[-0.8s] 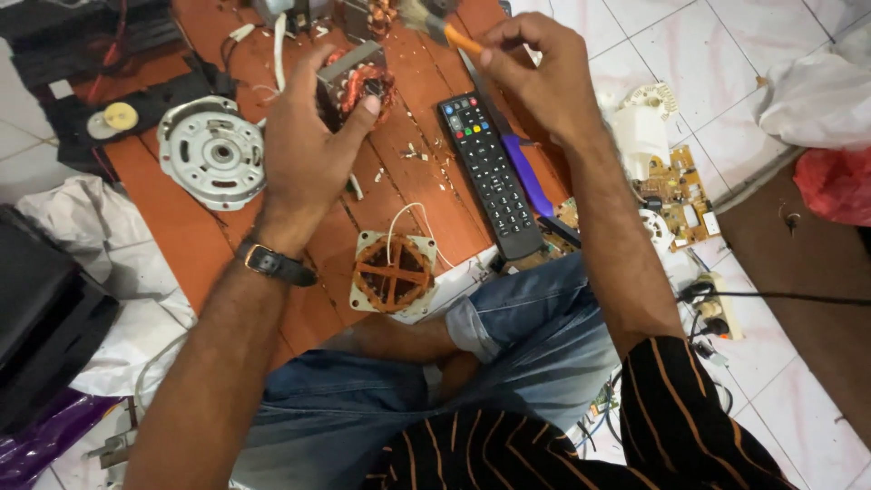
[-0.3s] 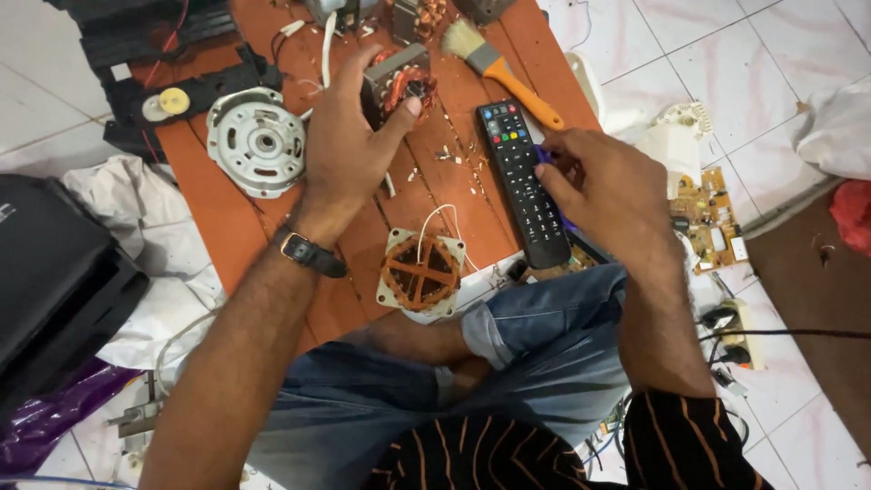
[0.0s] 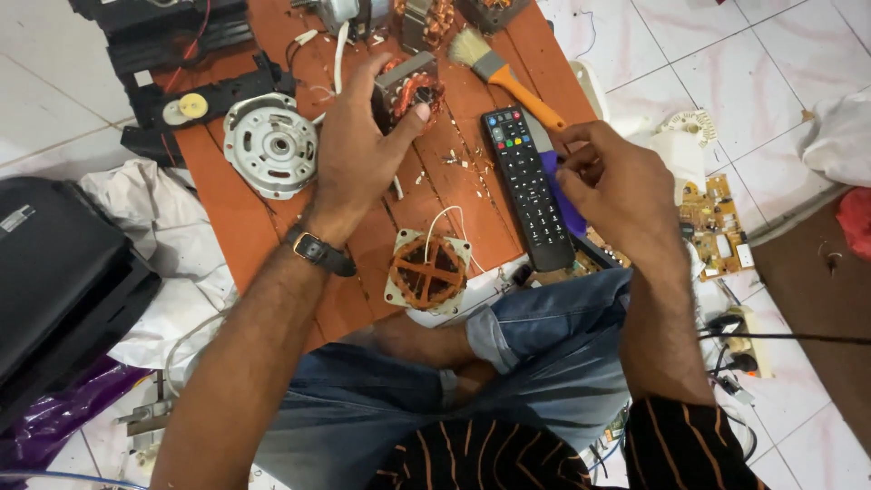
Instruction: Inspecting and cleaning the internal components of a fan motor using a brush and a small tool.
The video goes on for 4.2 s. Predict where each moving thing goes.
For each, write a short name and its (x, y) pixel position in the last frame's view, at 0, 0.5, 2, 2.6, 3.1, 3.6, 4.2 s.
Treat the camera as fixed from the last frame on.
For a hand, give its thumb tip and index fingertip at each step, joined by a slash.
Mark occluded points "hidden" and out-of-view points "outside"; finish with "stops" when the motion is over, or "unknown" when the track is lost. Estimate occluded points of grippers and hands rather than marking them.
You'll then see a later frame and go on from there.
purple-handled knife: (547, 155) (554, 163) (453, 106) (431, 96) (447, 97) stops
right hand: (565, 181)/(563, 141) (563, 191)/(581, 125) (463, 124)/(461, 116) (447, 118)/(449, 108) (454, 115)/(458, 107) (451, 117)/(456, 109) (455, 116)/(463, 104)

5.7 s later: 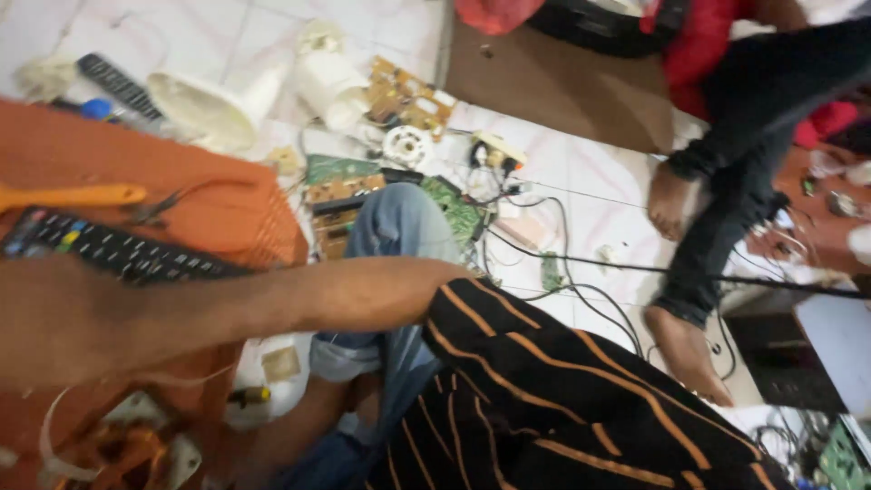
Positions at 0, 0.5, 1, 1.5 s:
right hand: (3, 354)/(26, 342) (22, 386)/(39, 363) outside outside

